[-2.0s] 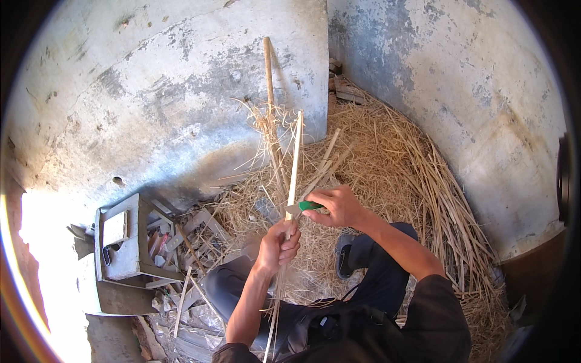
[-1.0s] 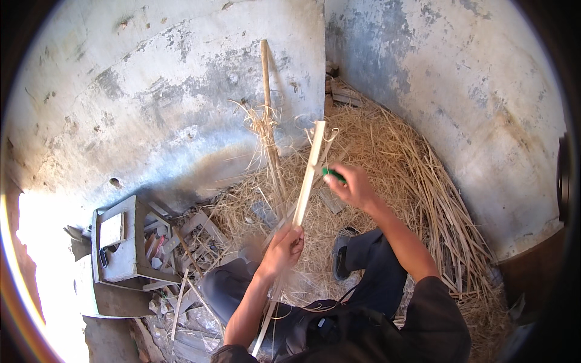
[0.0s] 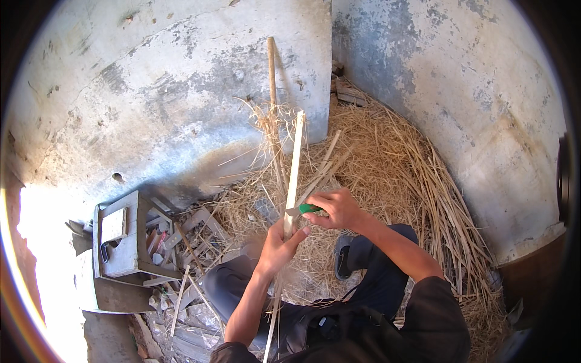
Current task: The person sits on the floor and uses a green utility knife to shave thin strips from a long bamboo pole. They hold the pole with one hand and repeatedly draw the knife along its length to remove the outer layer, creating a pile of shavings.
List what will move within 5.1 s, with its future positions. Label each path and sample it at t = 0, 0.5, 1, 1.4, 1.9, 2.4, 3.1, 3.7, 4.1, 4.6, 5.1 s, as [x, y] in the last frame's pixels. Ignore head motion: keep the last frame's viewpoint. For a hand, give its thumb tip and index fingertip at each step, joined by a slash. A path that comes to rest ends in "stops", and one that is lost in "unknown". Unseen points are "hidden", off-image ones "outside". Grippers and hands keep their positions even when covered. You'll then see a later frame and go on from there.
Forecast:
long pale bamboo strip: [289, 224] [293, 227] [303, 237] [294, 227] [289, 223] [289, 223] [301, 231] [312, 240] [310, 241] [302, 236] [295, 234]
green utility knife: [309, 209] [317, 193] [355, 148] [319, 194] [312, 200] [314, 197] [343, 151] [350, 154] [350, 156] [365, 148] [313, 201]
left hand: [307, 229]/[300, 230] [311, 231]/[302, 235] [321, 236]/[312, 245] [305, 226]/[304, 228] [294, 221]/[298, 228] [294, 221]/[296, 230] [304, 230]/[305, 238] [313, 225]/[320, 227] [312, 226]/[318, 238] [305, 223]/[313, 234] [297, 220]/[306, 229]
right hand: [306, 216]/[309, 205] [315, 195]/[317, 188] [350, 148]/[350, 146] [316, 199]/[318, 192] [308, 206]/[312, 198] [310, 203]/[314, 194] [339, 157]/[342, 154] [345, 156]/[344, 153] [344, 158]/[342, 152] [361, 151]/[357, 153] [311, 208]/[315, 199]

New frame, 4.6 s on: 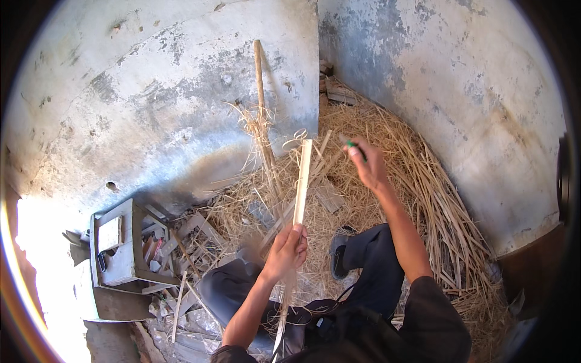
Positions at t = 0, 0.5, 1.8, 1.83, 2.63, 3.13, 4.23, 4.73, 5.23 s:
long pale bamboo strip: [295, 238] [287, 236] [292, 242] [293, 242] [283, 237] [284, 237] [285, 237] [287, 238] [292, 244]
green utility knife: [355, 148] [305, 203] [337, 158] [339, 158] [305, 197] [307, 190] [308, 197] [316, 180] [380, 130]
left hand: [297, 225]/[305, 236] [289, 222]/[298, 231] [298, 225]/[301, 241] [298, 225]/[301, 241] [286, 220]/[294, 231] [287, 222]/[293, 235] [288, 223]/[295, 235] [291, 224]/[297, 238] [296, 231]/[301, 245]
right hand: [351, 150]/[347, 153] [303, 209]/[306, 201] [332, 158]/[335, 153] [334, 156]/[337, 151] [302, 204]/[306, 195] [304, 197]/[309, 189] [304, 204]/[308, 195] [312, 185]/[318, 179] [375, 130]/[375, 132]

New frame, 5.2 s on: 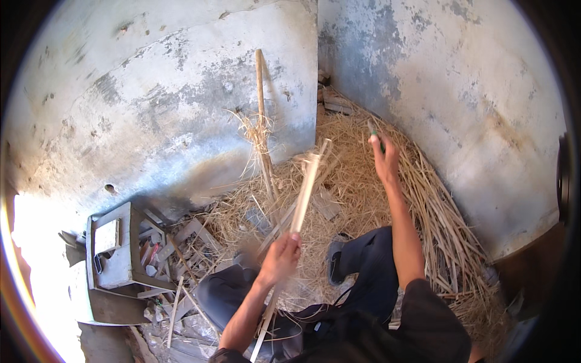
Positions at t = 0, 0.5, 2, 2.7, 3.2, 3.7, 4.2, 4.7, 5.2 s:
long pale bamboo strip: [291, 246] [280, 240] [292, 246] [286, 240] [285, 241] [294, 246] [294, 246] [290, 244] [309, 240]
green utility knife: [377, 137] [314, 189] [334, 160] [306, 206] [307, 202] [327, 171] [337, 156] [348, 147] [351, 151]
left hand: [296, 233]/[300, 247] [279, 223]/[284, 240] [300, 238]/[299, 248] [294, 230]/[296, 232] [294, 230]/[293, 233] [306, 236]/[298, 242] [309, 235]/[304, 244] [298, 227]/[297, 234] [320, 242]/[314, 237]
right hand: [372, 137]/[372, 139] [311, 193]/[311, 188] [327, 162]/[327, 162] [304, 214]/[304, 204] [302, 208]/[304, 199] [320, 172]/[324, 169] [335, 151]/[337, 150] [341, 150]/[335, 155] [333, 155]/[331, 153]

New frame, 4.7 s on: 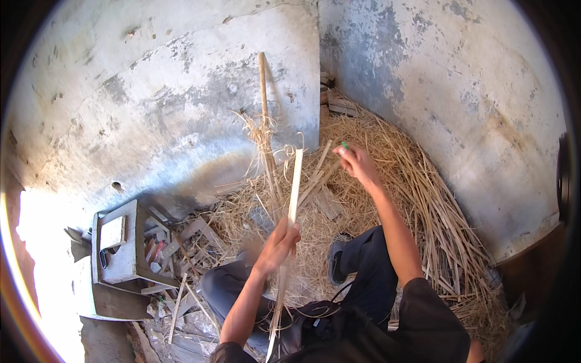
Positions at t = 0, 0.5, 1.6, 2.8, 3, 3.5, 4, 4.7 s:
long pale bamboo strip: [289, 241] [307, 238] [286, 217] [278, 214] [278, 214] [279, 213] stops
green utility knife: [346, 147] [349, 151] [318, 182] [297, 205] [299, 203] [307, 190] [305, 195] [309, 189]
left hand: [297, 224]/[296, 231] [318, 239]/[313, 235] [288, 216]/[296, 212] [280, 209]/[284, 212] [279, 207]/[284, 212] [278, 207]/[286, 212] [281, 204]/[284, 210] [283, 208]/[286, 212]
right hand: [339, 150]/[334, 156] [331, 155]/[330, 153] [303, 189]/[298, 185] [288, 214]/[287, 217] [290, 210]/[291, 214] [297, 200]/[296, 204] [291, 203]/[290, 205] [297, 195]/[298, 199]

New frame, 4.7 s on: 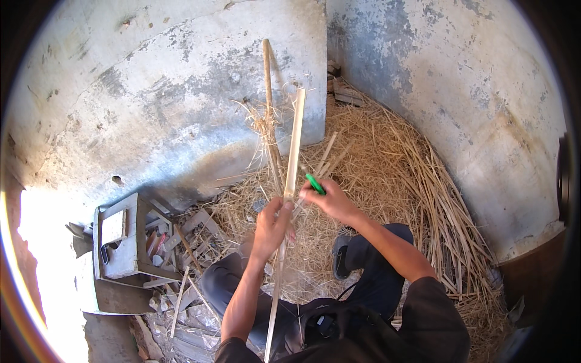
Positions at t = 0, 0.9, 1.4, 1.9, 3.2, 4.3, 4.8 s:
green utility knife: [315, 184] [309, 192] [310, 191] [314, 186] [303, 200] [311, 202] [322, 198]
left hand: [288, 204]/[291, 209] [289, 205]/[290, 210] [288, 204]/[291, 207] [286, 204]/[291, 207] [287, 203]/[288, 201] [293, 222]/[293, 214] [293, 229]/[295, 219]
right hand: [303, 191]/[303, 195] [298, 201]/[299, 201] [299, 199]/[300, 191] [303, 199]/[297, 189] [294, 215]/[290, 209] [312, 210]/[306, 208] [313, 206]/[308, 203]

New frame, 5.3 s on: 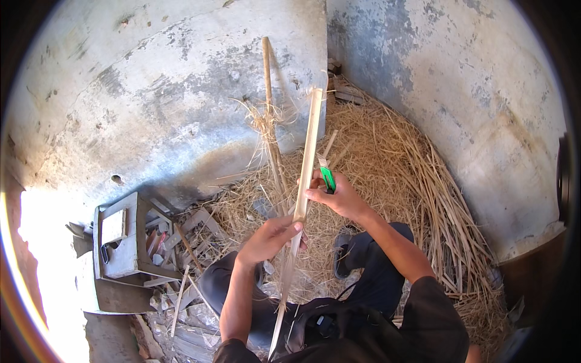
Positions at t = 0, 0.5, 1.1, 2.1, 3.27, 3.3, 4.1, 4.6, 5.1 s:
long pale bamboo strip: [300, 212] [283, 206] [285, 204] [297, 219] [283, 210] [283, 210] [281, 209] [281, 210] [298, 224]
green utility knife: [328, 178] [305, 204] [304, 203] [351, 143] [305, 203] [305, 203] [304, 205] [305, 200] [352, 144]
left hand: [301, 226]/[307, 230] [283, 211]/[292, 217] [287, 213]/[292, 216] [299, 229]/[298, 237] [287, 215]/[294, 220] [287, 215]/[293, 220] [288, 214]/[291, 214] [289, 216]/[291, 218] [302, 231]/[301, 236]
right hand: [307, 192]/[305, 188] [305, 209]/[303, 199] [304, 208]/[302, 198] [344, 146]/[345, 145] [301, 211]/[302, 198] [301, 210]/[302, 198] [301, 213]/[301, 201] [304, 207]/[303, 194] [345, 147]/[345, 141]

